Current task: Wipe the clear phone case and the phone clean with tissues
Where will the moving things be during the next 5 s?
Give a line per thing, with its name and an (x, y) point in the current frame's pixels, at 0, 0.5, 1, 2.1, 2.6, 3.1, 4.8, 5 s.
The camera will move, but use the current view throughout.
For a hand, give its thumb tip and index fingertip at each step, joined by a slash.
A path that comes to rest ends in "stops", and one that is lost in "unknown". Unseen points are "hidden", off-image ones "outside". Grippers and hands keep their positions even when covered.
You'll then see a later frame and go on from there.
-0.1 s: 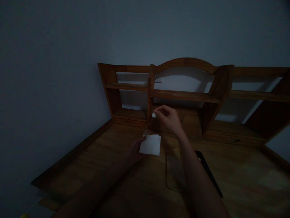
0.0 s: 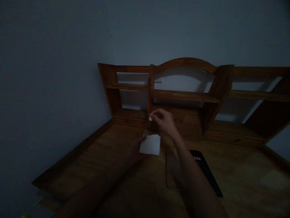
white tissue: (150, 145) hidden hidden (154, 151) (183, 151) (186, 149) (181, 149) (183, 146)
clear phone case: (174, 170) (174, 170) (174, 170) (174, 170) (174, 170) (174, 170) hidden (179, 164)
white dropper cap: (150, 119) (147, 122) (146, 130) stops
right hand: (152, 115)/(151, 115) (147, 119)/(147, 120) (146, 127)/(145, 127) (156, 145)/(154, 149) (182, 150)/(181, 154) (192, 154)/(187, 148) (178, 161)/(172, 146) (180, 157)/(176, 143)

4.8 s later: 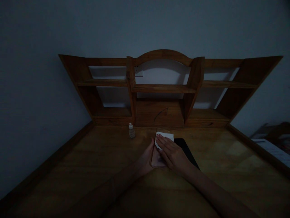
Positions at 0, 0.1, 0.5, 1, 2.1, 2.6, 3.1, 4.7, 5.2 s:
white tissue: (164, 139) (166, 137) (161, 143) (156, 156) (163, 144) (163, 141) (158, 147) (163, 141) (165, 140)
clear phone case: hidden (162, 154) (160, 151) (156, 146) hidden (158, 148) (156, 146) (160, 154) (160, 155)
right hand: (162, 151)/(156, 139) (165, 147)/(159, 135) (161, 154)/(154, 143) (159, 161)/(151, 159) (168, 152)/(162, 145) (169, 150)/(160, 142) (162, 157)/(153, 147) (166, 149)/(161, 136) (173, 147)/(165, 134)

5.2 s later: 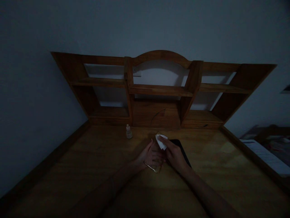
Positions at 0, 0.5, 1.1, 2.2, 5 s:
right hand: (169, 149)/(162, 136) (165, 146)/(160, 136) (167, 144)/(162, 137) (166, 146)/(161, 136) (163, 149)/(158, 139)

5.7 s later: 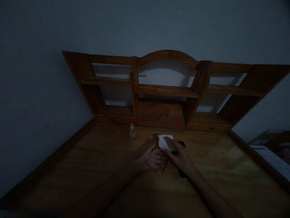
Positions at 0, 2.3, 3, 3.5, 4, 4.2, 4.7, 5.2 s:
white tissue: (165, 142) (153, 159) (155, 162) (155, 160) (157, 153) (157, 153) (158, 154) (159, 152)
clear phone case: (158, 157) (162, 148) (161, 148) (161, 148) (154, 143) stops
left hand: (155, 141)/(166, 153) (156, 141)/(166, 145) (154, 139)/(166, 147) (154, 139)/(166, 145) (148, 135)/(158, 136) (149, 135)/(160, 137) (148, 136)/(158, 137) (148, 136)/(160, 139)
right hand: (166, 150)/(167, 138) (158, 166)/(151, 165) (157, 170)/(155, 170) (156, 172)/(159, 169) (160, 165)/(156, 162) (161, 165)/(157, 160) (163, 163)/(158, 158) (160, 165)/(160, 156)

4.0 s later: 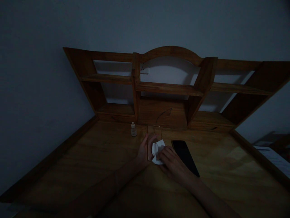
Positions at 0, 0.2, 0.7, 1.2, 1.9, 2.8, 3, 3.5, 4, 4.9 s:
white tissue: (158, 151) (158, 152) (159, 153) (160, 151) (163, 145) (165, 141) (166, 143) (166, 143) (166, 144) (165, 151)
clear phone case: (155, 142) (155, 142) (154, 142) (155, 144) (159, 153) (159, 154) (159, 155) (160, 154) (160, 153) (159, 151)
left hand: (149, 134)/(159, 135) (150, 134)/(161, 136) (149, 134)/(160, 135) (149, 134)/(161, 138) (155, 138)/(165, 142) (157, 138)/(165, 151) (159, 140)/(167, 151) (160, 140)/(167, 148) (160, 140)/(167, 148) (156, 138)/(165, 145)
right hand: (160, 164)/(157, 160) (161, 163)/(158, 159) (164, 162)/(159, 157) (161, 163)/(160, 155) (164, 155)/(161, 149) (168, 150)/(165, 140) (167, 150)/(165, 143) (166, 151)/(164, 146) (167, 152)/(164, 149) (165, 157)/(162, 157)

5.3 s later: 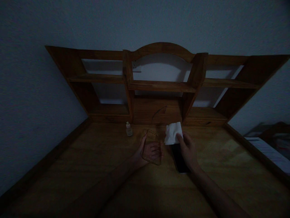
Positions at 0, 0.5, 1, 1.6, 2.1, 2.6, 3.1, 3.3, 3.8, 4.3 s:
white tissue: (174, 133) (160, 136) (161, 138) (165, 136) (161, 139) (160, 139) (160, 141) (160, 142) (156, 147) (158, 146)
clear phone case: (153, 147) (153, 155) (155, 158) (158, 160) (158, 163) (162, 163) (164, 164) (164, 163) (156, 149) (155, 150)
left hand: (146, 135)/(159, 144) (151, 137)/(166, 151) (155, 140)/(166, 155) (155, 141)/(165, 156) (156, 142)/(169, 154) (158, 145)/(168, 153) (159, 149)/(166, 153) (159, 149)/(166, 151) (150, 136)/(159, 143) (152, 138)/(158, 140)
right hand: (178, 135)/(176, 136) (170, 145)/(162, 137) (168, 146)/(161, 135) (169, 140)/(164, 136) (163, 147)/(160, 137) (164, 146)/(160, 136) (166, 148)/(162, 138) (166, 149)/(161, 139) (162, 153)/(157, 144) (163, 150)/(158, 141)

